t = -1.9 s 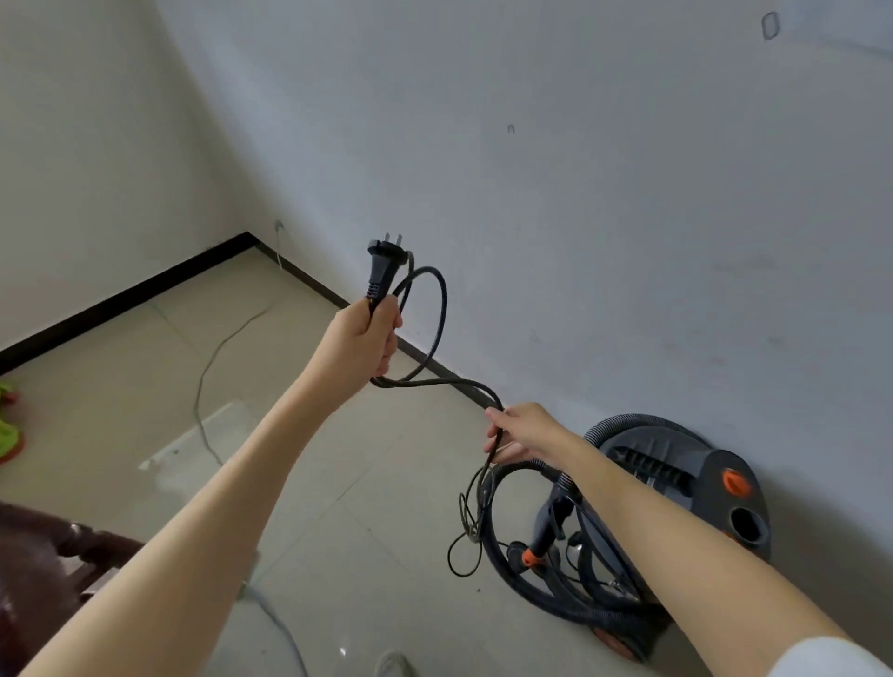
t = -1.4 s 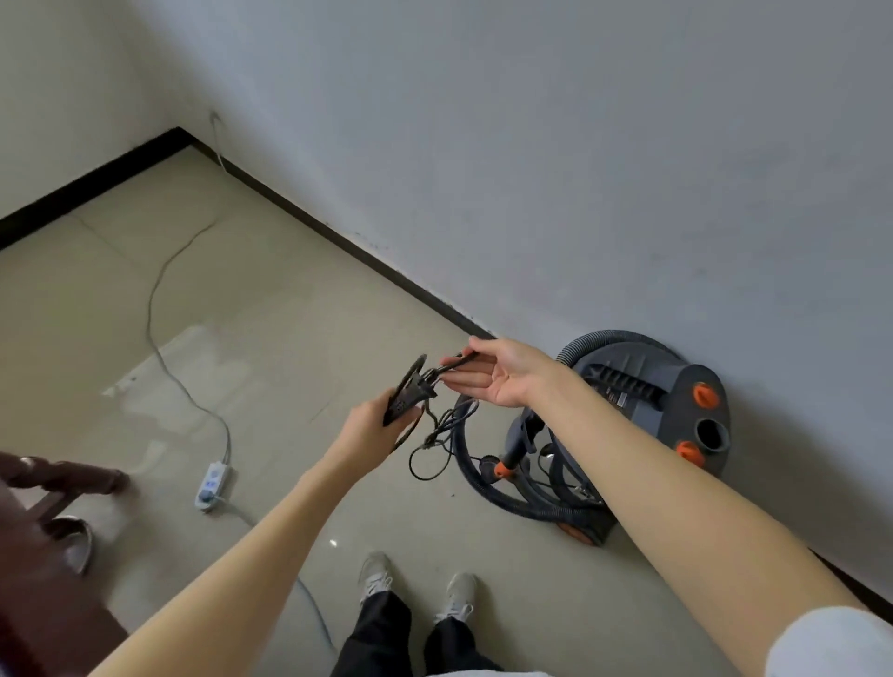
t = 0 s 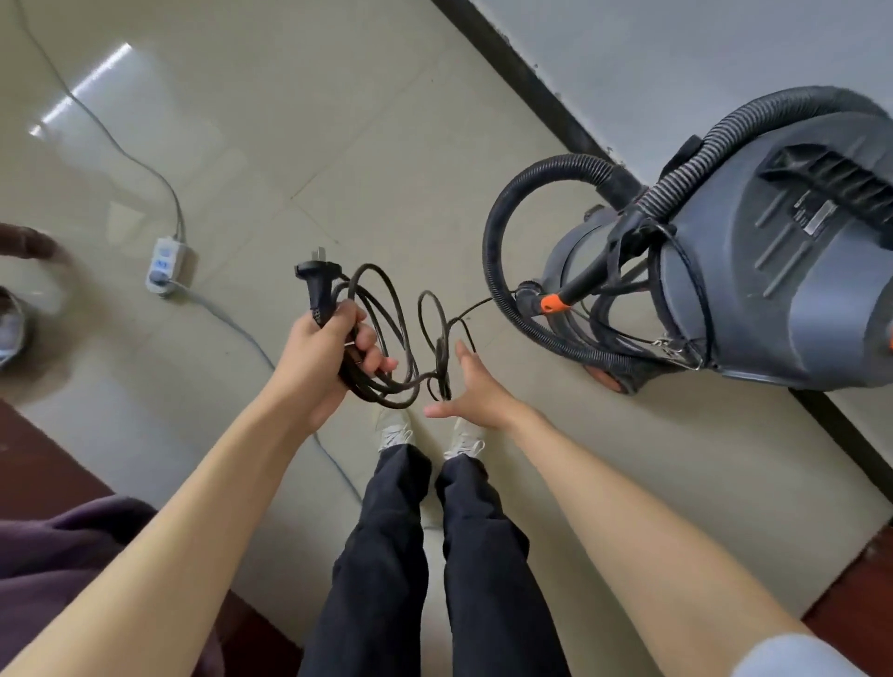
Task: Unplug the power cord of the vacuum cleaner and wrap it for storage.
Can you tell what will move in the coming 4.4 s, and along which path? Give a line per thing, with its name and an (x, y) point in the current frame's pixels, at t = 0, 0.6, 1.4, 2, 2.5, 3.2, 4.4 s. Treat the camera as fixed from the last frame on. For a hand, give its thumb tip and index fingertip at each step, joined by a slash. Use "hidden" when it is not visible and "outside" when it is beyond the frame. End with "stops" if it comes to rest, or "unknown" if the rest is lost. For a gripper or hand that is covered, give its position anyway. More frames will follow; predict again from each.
black power cord with plug: (384, 349) (386, 422) (567, 489) (730, 503) outside outside (890, 213)
left hand: (355, 298)/(364, 317) (310, 389)/(318, 398) (538, 468)/(547, 475) (717, 497)/(711, 500) outside outside outside/(856, 118)
right hand: (420, 410)/(453, 342) (466, 435)/(464, 428) (607, 503)/(604, 510) (776, 502)/(782, 511) outside outside outside

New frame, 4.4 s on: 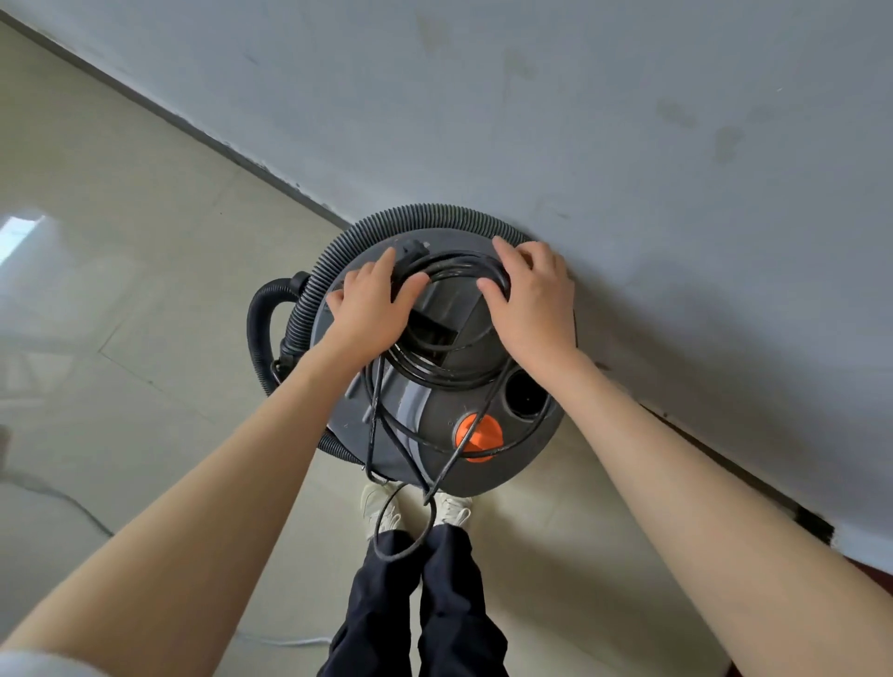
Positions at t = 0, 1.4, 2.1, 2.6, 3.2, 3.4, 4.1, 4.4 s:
black power cord with plug: (446, 321) (156, 298) outside outside outside outside outside outside
grey and orange vacuum cleaner with hose: (435, 349) (232, 332) outside outside outside outside outside outside
left hand: (420, 270)/(391, 243) (71, 316)/(67, 295) outside outside outside outside outside outside
right hand: (485, 275)/(500, 239) (157, 301)/(131, 256) outside outside outside outside outside outside

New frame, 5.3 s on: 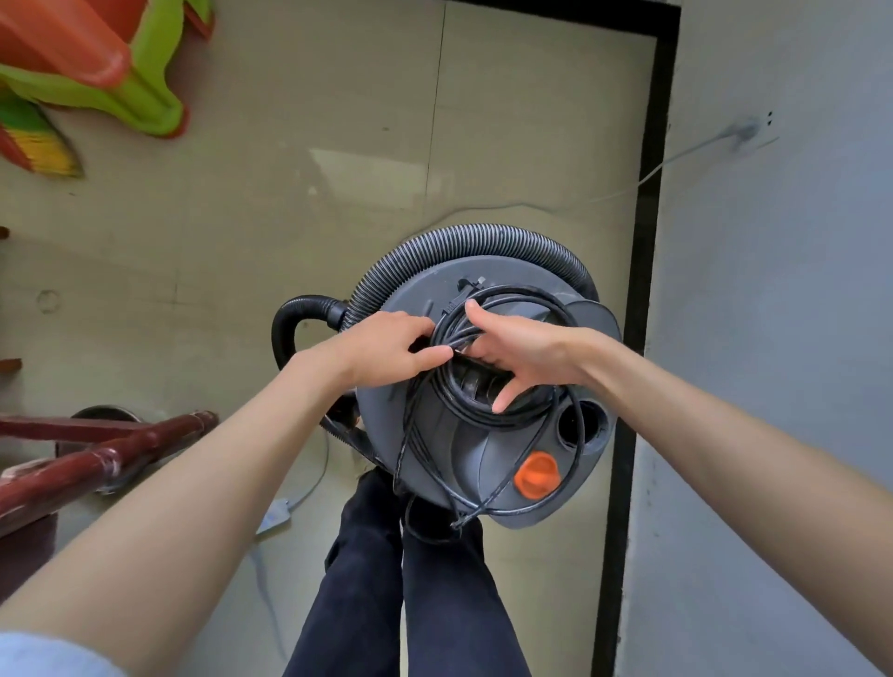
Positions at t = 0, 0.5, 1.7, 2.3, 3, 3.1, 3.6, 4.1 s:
black power cord with plug: (495, 357) (500, 354) outside outside outside outside outside outside
grey and orange vacuum cleaner with hose: (474, 377) (467, 372) outside outside outside outside outside outside
left hand: (452, 348)/(416, 354) (452, 344)/(425, 352) outside outside outside outside outside outside
right hand: (461, 307)/(455, 352) (465, 296)/(462, 326) outside outside outside outside outside outside

